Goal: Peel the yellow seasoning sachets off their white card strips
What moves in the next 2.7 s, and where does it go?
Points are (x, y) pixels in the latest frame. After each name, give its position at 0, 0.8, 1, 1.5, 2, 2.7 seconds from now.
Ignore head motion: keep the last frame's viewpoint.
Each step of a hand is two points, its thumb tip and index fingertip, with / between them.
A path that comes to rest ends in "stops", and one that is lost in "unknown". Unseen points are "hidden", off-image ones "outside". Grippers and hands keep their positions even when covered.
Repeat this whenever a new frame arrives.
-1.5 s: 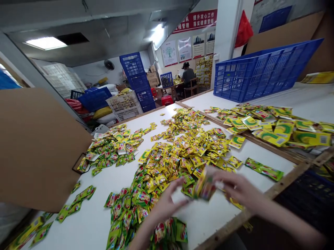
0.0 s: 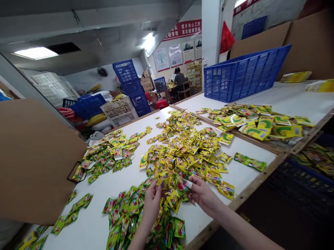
bunch of green and yellow sachets: (182, 186) (185, 189) (190, 197) (177, 207) (191, 205) (183, 231)
small yellow carton with white flap: (144, 161) (144, 161) (145, 160) (163, 203) (162, 221) (183, 249)
left hand: (162, 183)/(164, 181) (162, 181)/(162, 172) (145, 167)/(145, 158) (150, 197)/(154, 191) (175, 223)/(172, 214) outside/(195, 235)
right hand: (184, 181)/(188, 184) (193, 196)/(186, 197) (199, 202)/(190, 200) (178, 212)/(173, 209) (189, 211)/(185, 206) (198, 227)/(188, 232)

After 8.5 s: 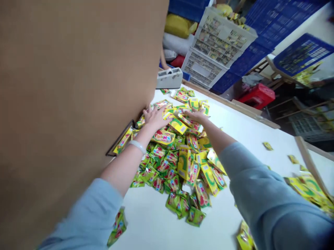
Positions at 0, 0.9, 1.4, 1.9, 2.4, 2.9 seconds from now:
pile of yellow cartons and green sachets: (177, 153) (172, 212) (154, 201) stops
pile of yellow sachets: (308, 191) (308, 191) (308, 191) (308, 191) outside outside
left hand: (174, 118)/(167, 106) (166, 197)/(168, 176) (252, 189)/(248, 169) (278, 177)/(271, 163) (307, 205)/(300, 195) outside
right hand: (185, 111)/(192, 110) (249, 168)/(251, 154) (283, 240)/(277, 214) outside (320, 225)/(310, 212) outside

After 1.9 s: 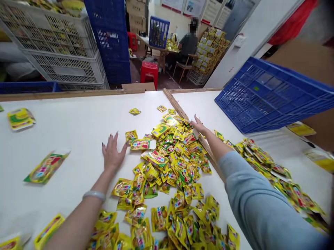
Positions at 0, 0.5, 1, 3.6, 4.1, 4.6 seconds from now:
pile of yellow sachets: (167, 177) (169, 191) outside outside stops
left hand: (126, 142)/(117, 133) (159, 145)/(158, 139) (181, 216)/(185, 201) unknown
right hand: (188, 123)/(190, 118) (180, 148)/(177, 143) (209, 214)/(203, 201) unknown

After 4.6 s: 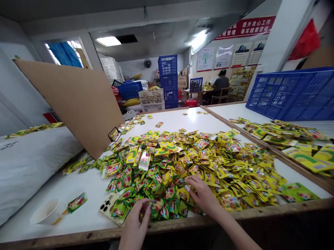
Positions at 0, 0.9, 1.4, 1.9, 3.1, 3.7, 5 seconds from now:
bunch of green and yellow sachets: (182, 185) hidden hidden hidden (216, 185) (199, 162) (195, 213)
small yellow carton with white flap: hidden hidden hidden hidden (168, 138) (180, 172) (187, 219)

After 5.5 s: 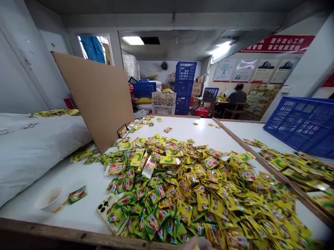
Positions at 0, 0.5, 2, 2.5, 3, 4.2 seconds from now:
bunch of green and yellow sachets: hidden (170, 218) (189, 201) (201, 216) (184, 215) outside
small yellow carton with white flap: hidden hidden hidden (154, 163) (166, 201) (203, 246)

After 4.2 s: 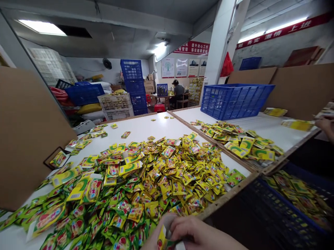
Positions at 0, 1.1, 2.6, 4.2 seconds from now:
bunch of green and yellow sachets: hidden (180, 176) (199, 179) hidden
left hand: (181, 230)/(181, 213) (162, 213)/(161, 203) (167, 157)/(165, 154) (174, 200)/(170, 205)
right hand: (175, 242)/outside (186, 173)/(186, 176) (198, 181)/(196, 173) unknown

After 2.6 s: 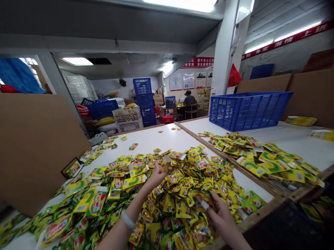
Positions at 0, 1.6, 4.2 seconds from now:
left hand: (169, 171)/(168, 168) (176, 222)/(172, 228) outside/(186, 231)

